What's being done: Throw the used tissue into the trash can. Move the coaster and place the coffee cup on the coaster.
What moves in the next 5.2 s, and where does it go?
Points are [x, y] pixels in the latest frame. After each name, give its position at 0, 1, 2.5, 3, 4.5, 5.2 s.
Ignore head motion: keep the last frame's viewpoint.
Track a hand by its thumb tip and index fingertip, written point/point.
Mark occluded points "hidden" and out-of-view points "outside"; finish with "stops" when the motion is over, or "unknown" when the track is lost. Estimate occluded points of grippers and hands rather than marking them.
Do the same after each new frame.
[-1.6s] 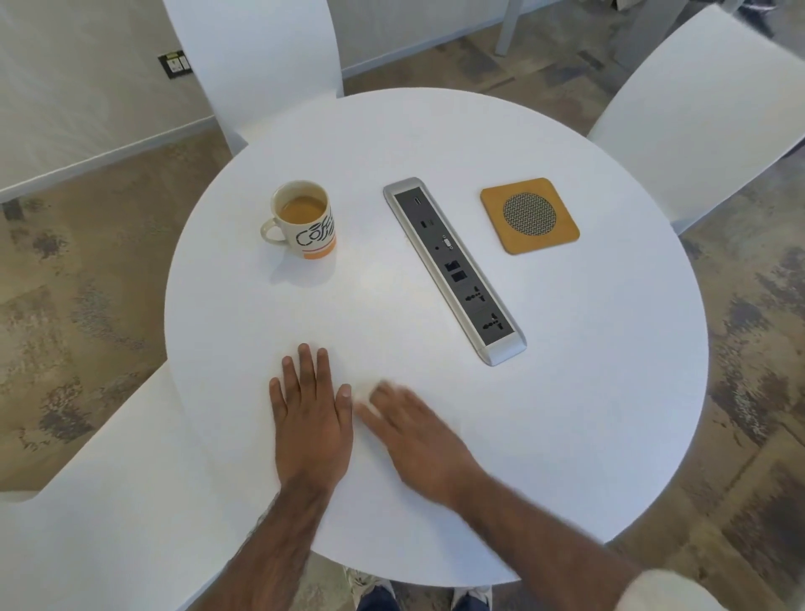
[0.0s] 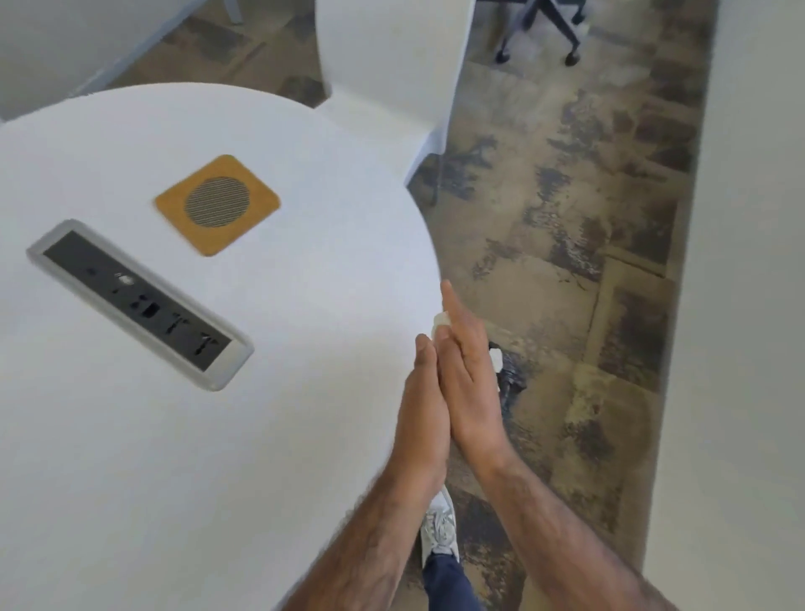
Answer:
white tissue: [468, 343] [513, 354] hidden hidden hidden hidden
square wooden coaster with mesh center: [216, 203] [216, 203] [216, 203] [216, 203] [63, 408] [84, 419]
left hand: [450, 334]/[475, 340] [448, 353]/[464, 371] [207, 364]/[199, 339] [173, 229]/[168, 235] outside outside
right hand: [463, 327]/[473, 282] [524, 373]/[529, 352] [326, 339]/[326, 330] [282, 218]/[286, 213] [80, 390]/[84, 368] [92, 404]/[94, 390]

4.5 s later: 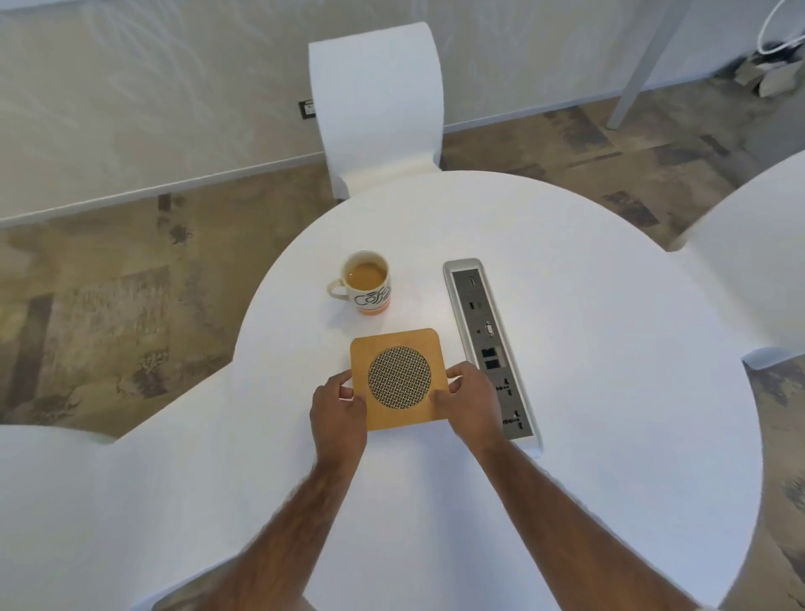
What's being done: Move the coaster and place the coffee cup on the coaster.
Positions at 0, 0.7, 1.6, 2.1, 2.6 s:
white and orange coffee cup: [367, 282] [367, 282] [366, 281] [369, 304] [383, 363]
left hand: [357, 400]/[355, 373] [349, 409]/[348, 384] [344, 290]/[336, 294] [342, 313]/[338, 322] [356, 370]/[351, 378]
right hand: [437, 394]/[444, 380] [428, 402]/[433, 392] [369, 308]/[372, 267] [365, 334]/[374, 287] [370, 394]/[385, 341]

